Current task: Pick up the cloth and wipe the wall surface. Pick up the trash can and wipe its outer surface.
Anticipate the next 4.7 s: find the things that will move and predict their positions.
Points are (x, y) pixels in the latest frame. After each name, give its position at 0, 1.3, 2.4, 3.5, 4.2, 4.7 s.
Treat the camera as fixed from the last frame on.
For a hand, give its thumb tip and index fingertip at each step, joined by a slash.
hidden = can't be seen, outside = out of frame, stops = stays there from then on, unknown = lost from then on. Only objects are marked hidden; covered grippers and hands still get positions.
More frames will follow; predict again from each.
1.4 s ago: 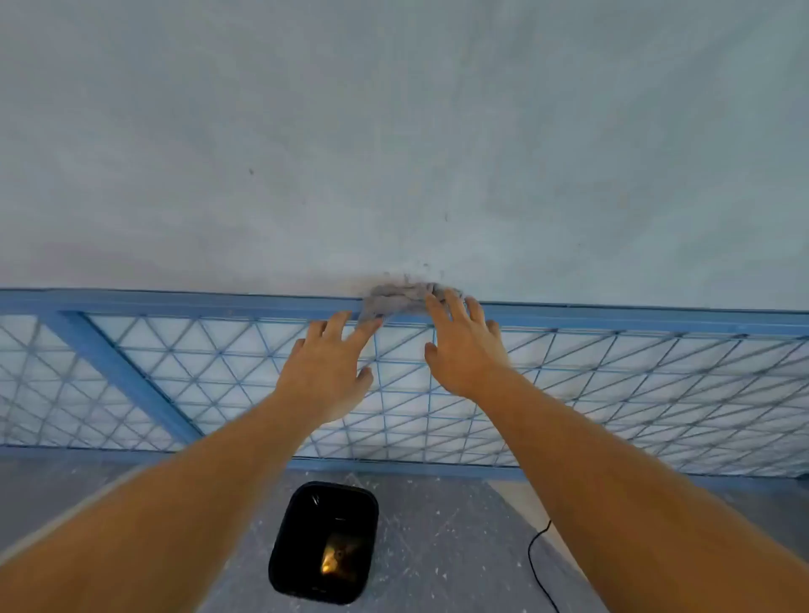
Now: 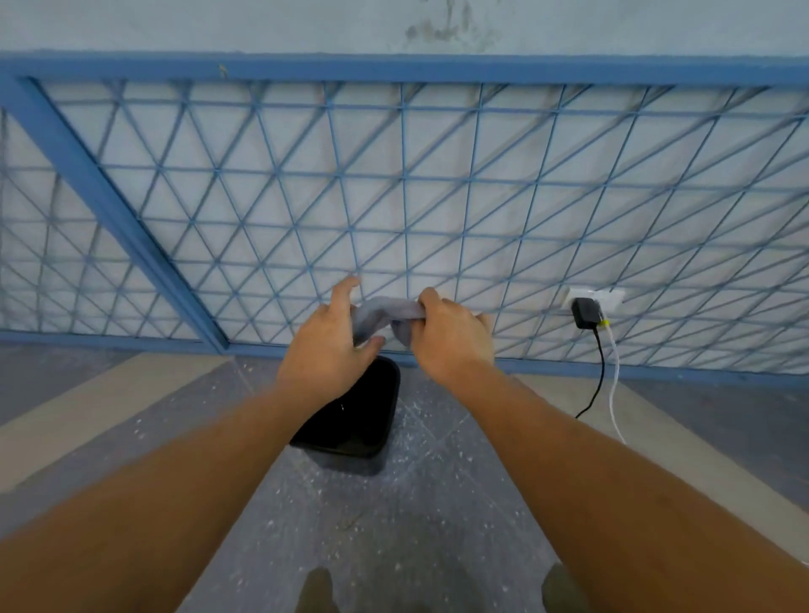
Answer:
gray cloth: (389, 316) (455, 376) (485, 323) (375, 379) (385, 372) (373, 395)
black plastic trash can: (350, 415) (382, 435) (501, 382) (439, 366) (425, 386) (415, 375)
left hand: (381, 339)/(355, 278) (373, 389)/(364, 398) (393, 329)/(439, 330) (333, 366)/(379, 366) (329, 367)/(377, 370) (317, 372)/(363, 370)
right hand: (417, 316)/(425, 312) (468, 350)/(471, 364) (487, 332)/(472, 301) (376, 390)/(360, 369) (390, 377)/(374, 361) (375, 406)/(357, 390)

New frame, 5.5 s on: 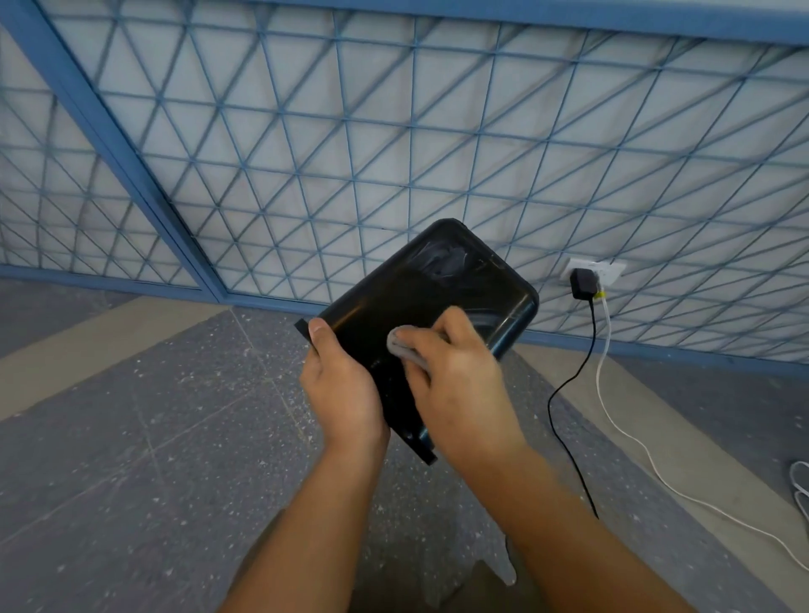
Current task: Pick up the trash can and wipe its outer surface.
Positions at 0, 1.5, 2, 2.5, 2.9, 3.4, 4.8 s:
gray cloth: (407, 346) (440, 376) (470, 341) (477, 318) (478, 318) (430, 337) (396, 357)
black plastic trash can: (420, 326) (400, 332) (410, 336) (418, 335) (413, 328) (421, 325) (434, 302)
left hand: (320, 321)/(363, 318) (307, 318)/(346, 332) (322, 313)/(358, 336) (332, 309)/(365, 334) (324, 306)/(359, 328) (326, 310)/(361, 335) (339, 297)/(374, 307)
right hand: (406, 354)/(397, 330) (431, 380)/(426, 357) (458, 339)/(456, 321) (467, 313)/(469, 294) (469, 314)/(471, 295) (426, 335)/(419, 320) (395, 365)/(377, 344)

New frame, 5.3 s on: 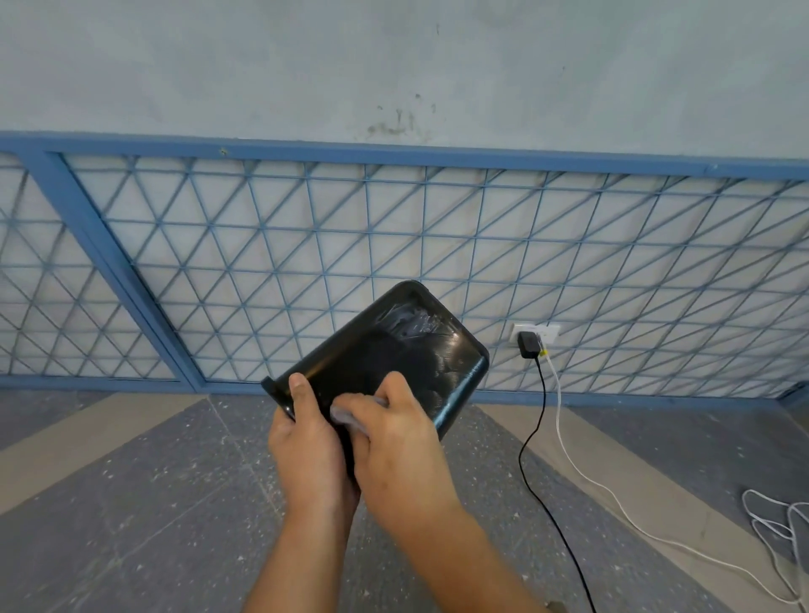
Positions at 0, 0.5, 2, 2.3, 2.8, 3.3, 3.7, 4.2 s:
gray cloth: (350, 412) (351, 402) (412, 405) (383, 423) (429, 395) (461, 375) (482, 368) (450, 375)
black plastic trash can: (382, 375) (381, 378) (356, 371) (357, 372) (357, 372) (365, 374) (370, 378) (384, 389)
left hand: (300, 373)/(333, 378) (292, 374)/(332, 379) (268, 363)/(299, 372) (266, 360)/(296, 369) (268, 355)/(297, 365) (286, 351)/(312, 361) (291, 349)/(316, 360) (313, 351)/(335, 366)
right hand: (348, 414)/(333, 399) (352, 396)/(341, 381) (398, 407)/(391, 389) (375, 426)/(365, 406) (418, 396)/(409, 382) (449, 365)/(453, 355) (476, 355)/(481, 356) (437, 371)/(437, 361)

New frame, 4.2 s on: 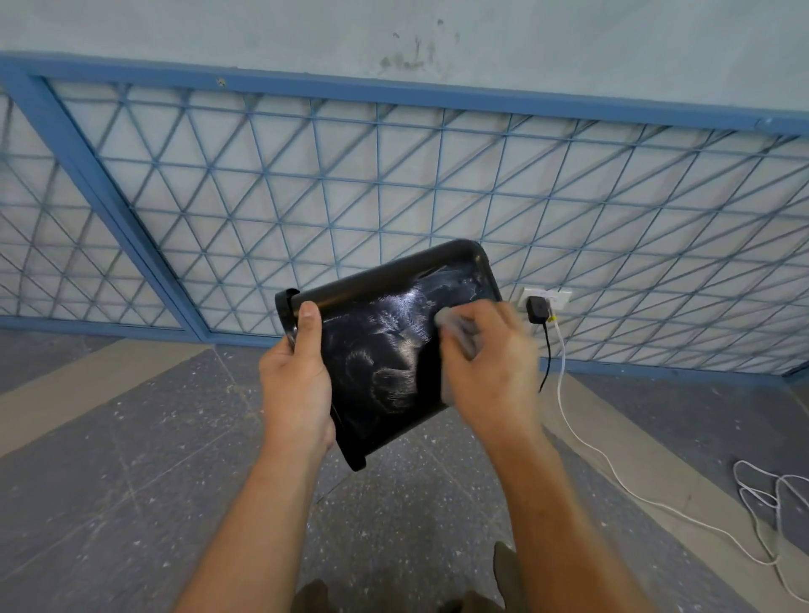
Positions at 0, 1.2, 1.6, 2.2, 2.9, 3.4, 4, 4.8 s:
gray cloth: (459, 335) (434, 343) (425, 349) (453, 329) (446, 309) (454, 314) (381, 336) (429, 327)
black plastic trash can: (389, 346) (399, 346) (396, 352) (393, 355) (382, 351) (383, 352) (393, 349) (463, 313)
left hand: (317, 303)/(339, 321) (321, 300)/(347, 320) (326, 295)/(346, 329) (330, 299)/(348, 334) (316, 302)/(339, 339) (313, 300)/(338, 338) (309, 297)/(331, 327) (289, 164)/(354, 244)
right hand: (445, 330)/(446, 320) (426, 336)/(425, 318) (415, 345)/(412, 325) (442, 319)/(445, 301) (447, 291)/(450, 269) (448, 304)/(454, 283) (377, 331)/(371, 303) (426, 319)/(415, 257)

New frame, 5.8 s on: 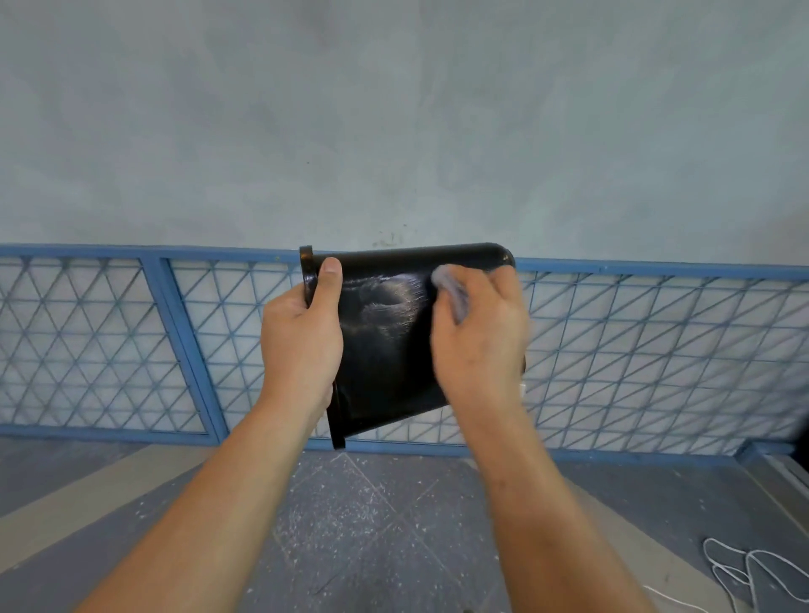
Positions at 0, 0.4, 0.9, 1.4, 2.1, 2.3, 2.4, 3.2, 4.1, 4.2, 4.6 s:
gray cloth: (451, 291) (428, 313) (366, 349) (380, 317) (381, 343) (383, 341) (376, 373) (387, 357) (488, 344) (453, 343) (432, 395)
black plastic trash can: (407, 339) (410, 351) (412, 347) (419, 354) (423, 358) (429, 361) (422, 348) (429, 351) (413, 376) (423, 378) (415, 373)
left hand: (332, 254)/(353, 301) (327, 265)/(348, 313) (335, 268)/(348, 320) (343, 276)/(362, 320) (349, 288)/(369, 330) (351, 290)/(374, 328) (345, 285)/(368, 319) (357, 276)/(366, 329) (347, 298)/(353, 349) (351, 300)/(356, 355) (335, 301)/(355, 346)
right hand: (446, 292)/(446, 267) (425, 310)/(424, 285) (368, 349)/(363, 324) (388, 322)/(374, 305) (389, 347)/(374, 332) (389, 347)/(374, 331) (376, 382)/(362, 365) (399, 363)/(386, 341) (495, 322)/(491, 305) (455, 341)/(452, 325) (435, 396)/(429, 378)

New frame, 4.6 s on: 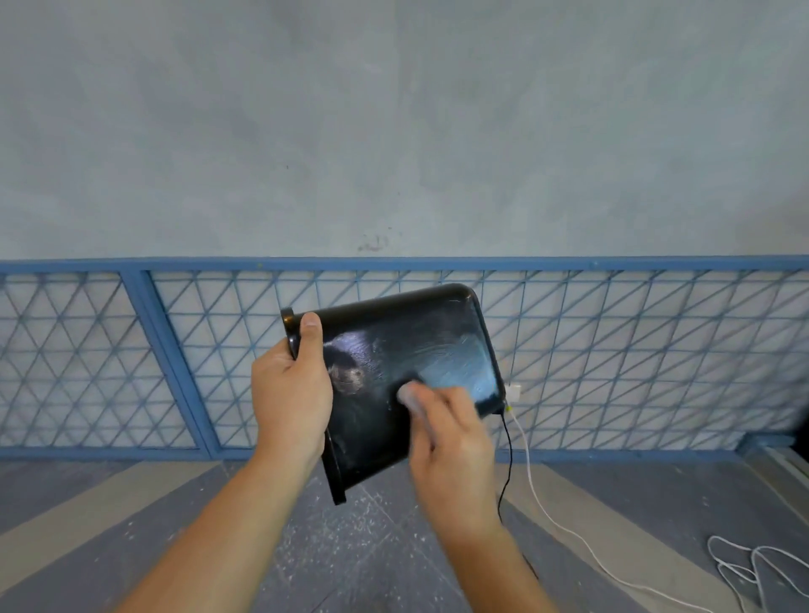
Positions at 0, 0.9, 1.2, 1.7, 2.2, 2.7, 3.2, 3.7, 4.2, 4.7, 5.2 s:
gray cloth: (413, 404) (420, 390) (403, 388) (462, 410) (431, 502) (431, 489) (418, 488) (365, 480) (375, 443) (347, 454) (342, 459)
black plastic trash can: (394, 382) (402, 402) (401, 400) (382, 419) (397, 408) (422, 384) (389, 393) (384, 426) (369, 415) stops
left hand: (306, 310)/(331, 355) (347, 349)/(337, 413) (356, 359)/(342, 421) (338, 373)/(321, 431) (370, 401)/(380, 385) (352, 386)/(364, 381) (331, 390)/(353, 397) (312, 428)/(362, 442) (309, 407)/(336, 436) (298, 404)/(334, 432) (301, 410)/(324, 464)
right hand: (416, 406)/(409, 386) (424, 368)/(416, 348) (408, 378)/(401, 356) (466, 384)/(466, 371) (454, 473)/(445, 464) (456, 465)/(447, 453) (443, 447)/(435, 437) (360, 479)/(363, 458) (367, 439)/(373, 424) (344, 462)/(336, 445) (328, 474)/(326, 465)

